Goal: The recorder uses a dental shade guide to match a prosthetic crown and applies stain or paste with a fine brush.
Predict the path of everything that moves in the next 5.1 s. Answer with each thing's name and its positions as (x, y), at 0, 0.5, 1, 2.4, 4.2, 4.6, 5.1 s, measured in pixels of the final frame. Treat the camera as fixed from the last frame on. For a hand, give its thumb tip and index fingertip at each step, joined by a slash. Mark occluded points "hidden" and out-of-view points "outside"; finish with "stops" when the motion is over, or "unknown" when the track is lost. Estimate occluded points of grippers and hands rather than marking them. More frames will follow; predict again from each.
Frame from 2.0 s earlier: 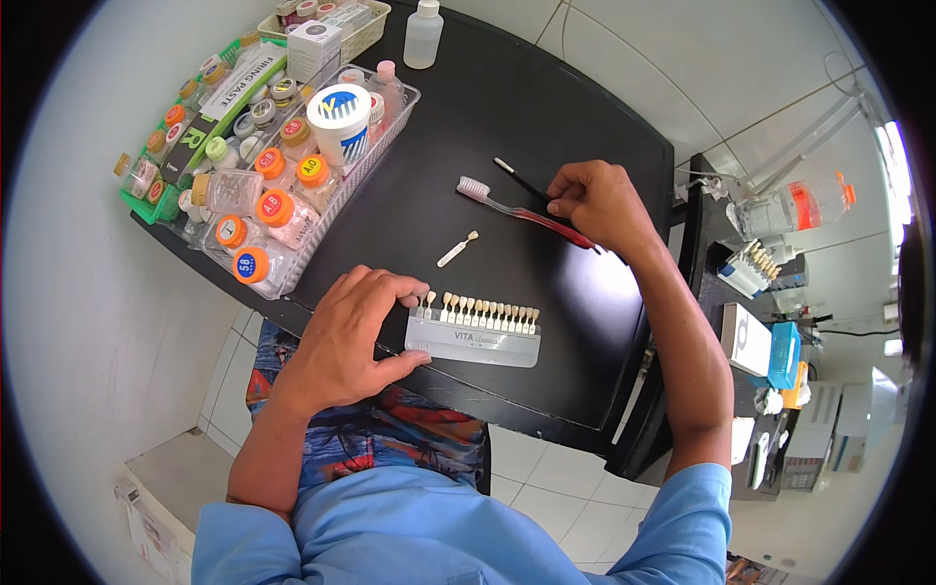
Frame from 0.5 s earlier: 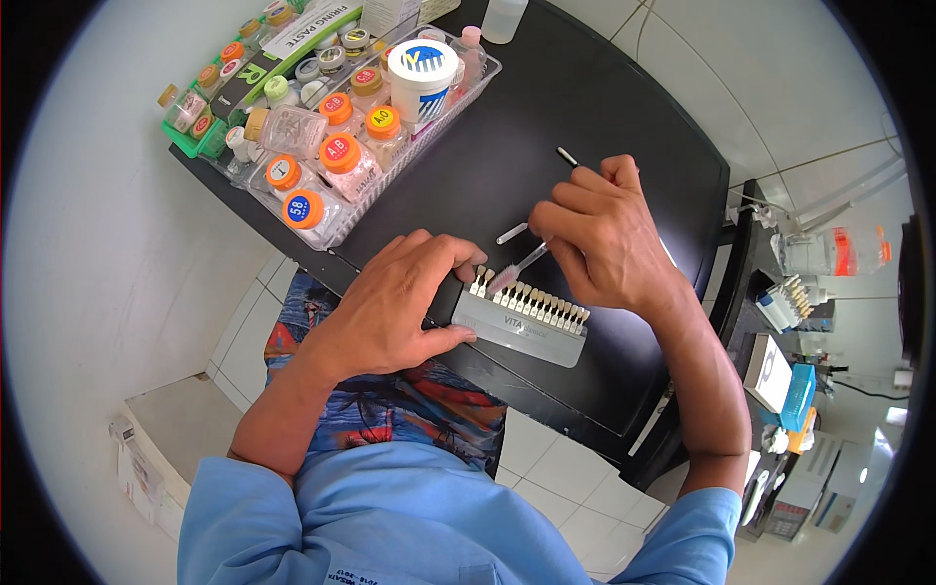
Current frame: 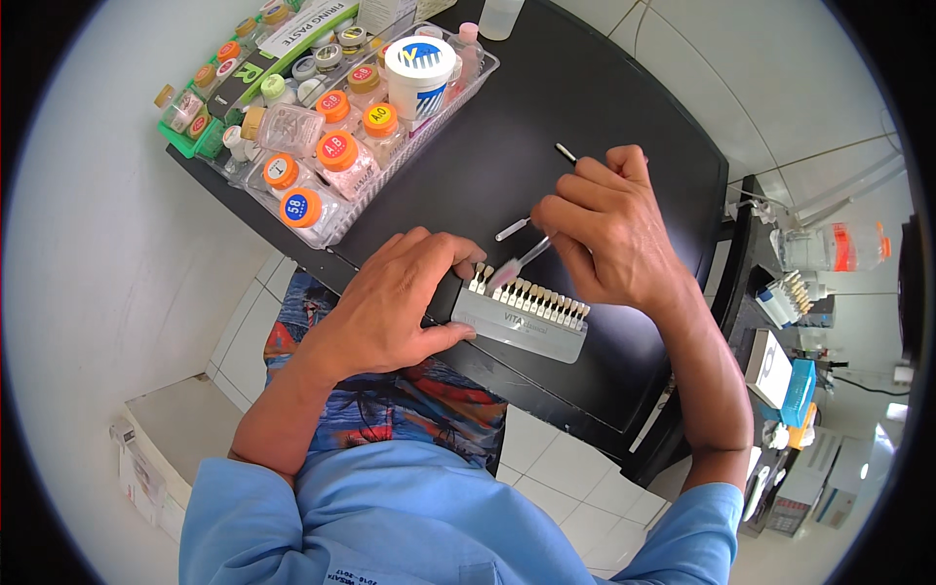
red-handled toothbrush: (544, 244) (594, 227) (591, 249) stops
grey VITA shade guide: (521, 320) (521, 321) (520, 323) (521, 332) (520, 334) (529, 307) (528, 303)
slim metal carving tool: hidden hidden hidden (560, 261) (552, 268) (573, 279) (552, 286)
left hand: (461, 331)/(474, 260) (460, 334)/(475, 261) (458, 335)/(472, 263) (466, 335)/(472, 280) (463, 338)/(467, 295) (475, 334)/(469, 290) (479, 336)/(470, 288)
right hand: (555, 232)/(554, 228) (615, 214)/(614, 211) (638, 237)/(637, 226) (572, 269)/(550, 263) (560, 281)/(542, 272) (587, 285)/(575, 275) (554, 293)/(547, 277)

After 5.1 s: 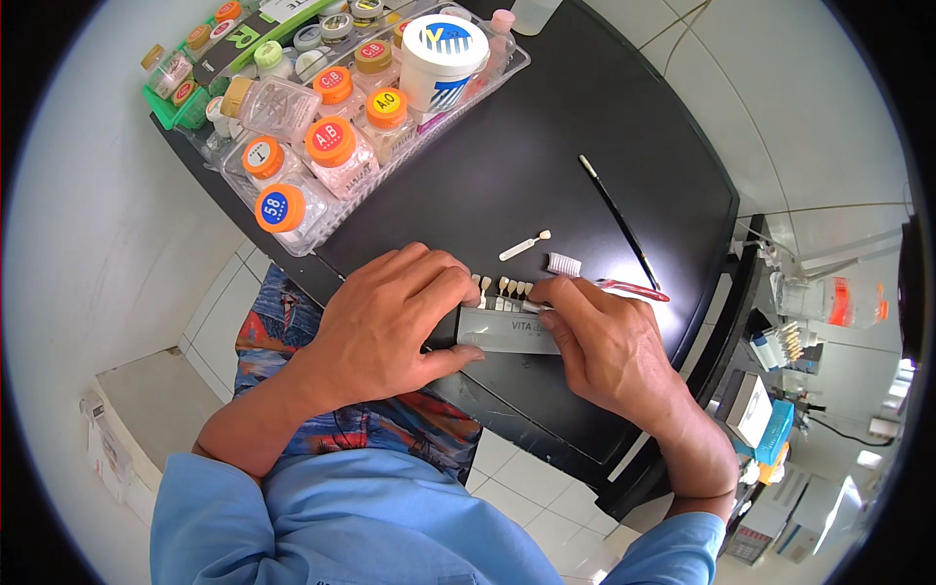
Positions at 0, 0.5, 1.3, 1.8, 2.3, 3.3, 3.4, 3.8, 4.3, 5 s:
right hand: (552, 317)/(547, 300) (567, 328)/(541, 299) stops

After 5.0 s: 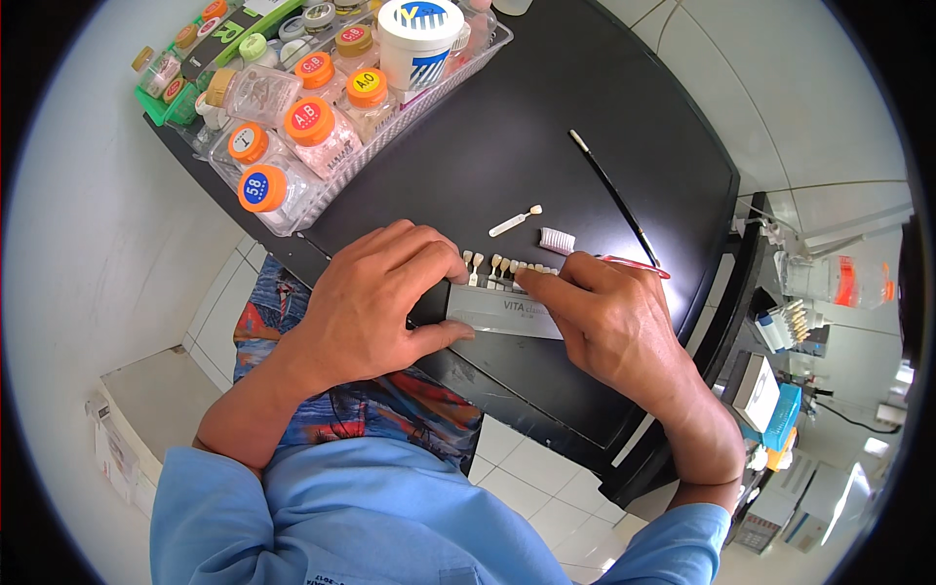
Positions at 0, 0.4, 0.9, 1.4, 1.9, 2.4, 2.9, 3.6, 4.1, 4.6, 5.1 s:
grey VITA shade guide: (515, 305) (515, 306) (515, 308) (508, 329) (507, 328) (508, 330) (510, 330) (512, 329) stops
slim metal carving tool: hidden hidden (557, 259) (551, 261) (540, 266) (540, 266) (540, 264) (584, 314) (556, 335) (564, 321) (671, 173)
right hand: (559, 307)/(529, 278) (559, 307)/(530, 278) (569, 272)/(560, 252) (579, 265)/(564, 257) (556, 275)/(545, 267) (554, 274)/(544, 266) (556, 270)/(541, 260) (569, 293)/(548, 269) (549, 318)/(511, 290) (564, 298)/(534, 273) (673, 184)/(667, 163)

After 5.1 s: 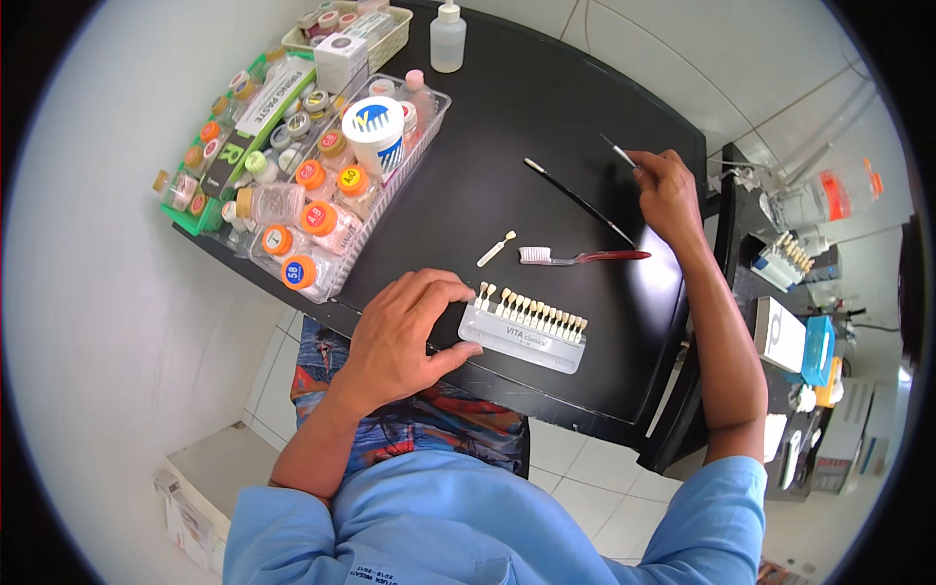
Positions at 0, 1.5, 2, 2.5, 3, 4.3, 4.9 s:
slim metal carving tool: (630, 161) hidden (630, 184) stops
tooth shade tab: (496, 249) (496, 249) (496, 249) (496, 249) (493, 246) (500, 287) (500, 289)
left hand: (475, 351)/(468, 298) (479, 349)/(475, 277) (478, 352)/(480, 284) (480, 354)/(484, 270) (481, 353)/(477, 266) (481, 351)/(477, 269) (482, 350)/(473, 299)
right hand: (638, 170)/(627, 152) (597, 187)/(595, 167) (532, 271)/(523, 259) (529, 265)/(525, 257) (518, 240)/(514, 225) (526, 271)/(516, 258) (525, 269)/(511, 260)

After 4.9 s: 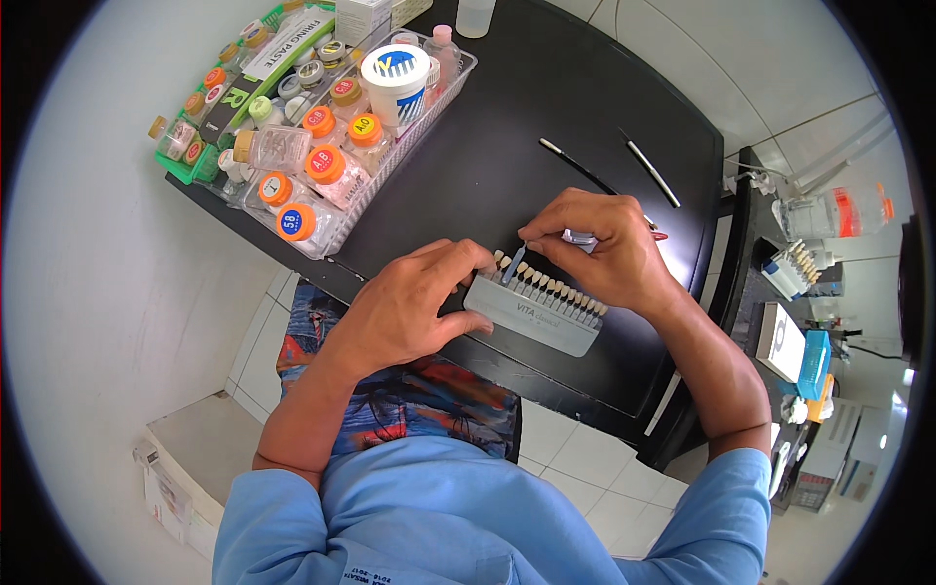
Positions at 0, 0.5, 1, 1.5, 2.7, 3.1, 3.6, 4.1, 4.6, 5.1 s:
right hand: (541, 244)/(527, 233) (541, 248)/(526, 237) (535, 255)/(520, 248) (532, 264)/(528, 252) (530, 269)/(525, 259) (530, 268)/(521, 252) (531, 267)/(518, 254) (528, 268)/(516, 256) (523, 281)/(525, 261) (511, 277)/(527, 260)

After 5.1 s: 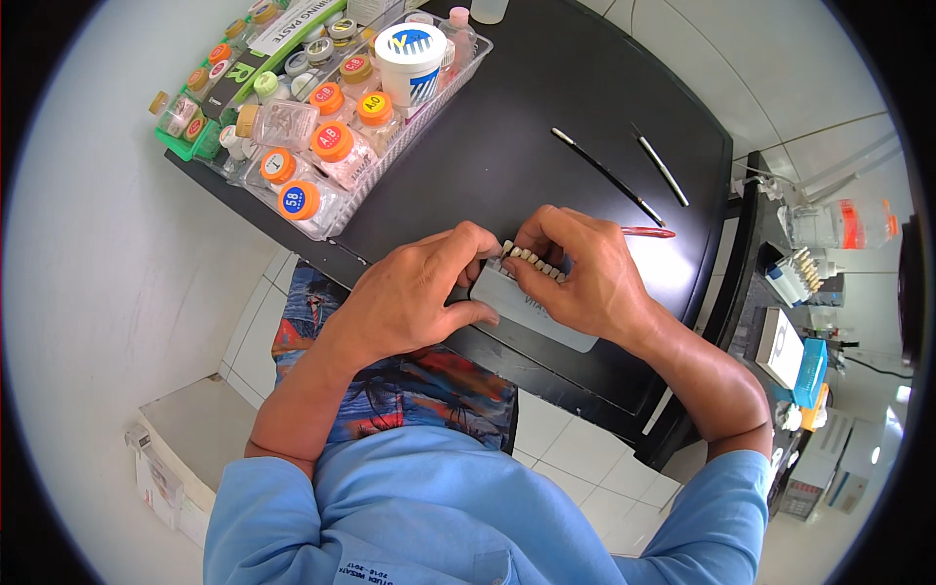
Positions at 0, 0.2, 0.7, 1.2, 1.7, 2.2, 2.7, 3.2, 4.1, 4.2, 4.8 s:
grey VITA shade guide: (534, 304) (535, 306) (534, 303) (535, 302) (537, 302) (539, 302) (540, 300) (540, 297) (539, 277) stops
tooth shade tab: (521, 259) (520, 259) (520, 262) (517, 266) (516, 265) (516, 265) (516, 259) (514, 257) (509, 235) stops
tooth shade tab: hidden hidden (527, 266) (526, 268) (525, 270) (534, 250) (551, 227) (553, 224) (536, 233) (534, 241) (520, 255)
left hand: (491, 318)/(486, 252) (491, 319)/(487, 252) (489, 318)/(487, 252) (493, 319)/(488, 253) (492, 320)/(489, 252) (493, 320)/(490, 254) (489, 311)/(488, 250) (490, 310)/(485, 251) (498, 283)/(489, 247) (502, 284)/(490, 250) (505, 282)/(496, 263)
right hand: (517, 266)/(534, 250) (520, 265)/(533, 252) (527, 282)/(540, 252) (549, 269)/(548, 251) (537, 258)/(541, 259) (557, 220)/(558, 230) (575, 191)/(572, 213) (573, 193)/(574, 214) (563, 218)/(553, 219) (558, 228)/(546, 226) (550, 244)/(542, 234)

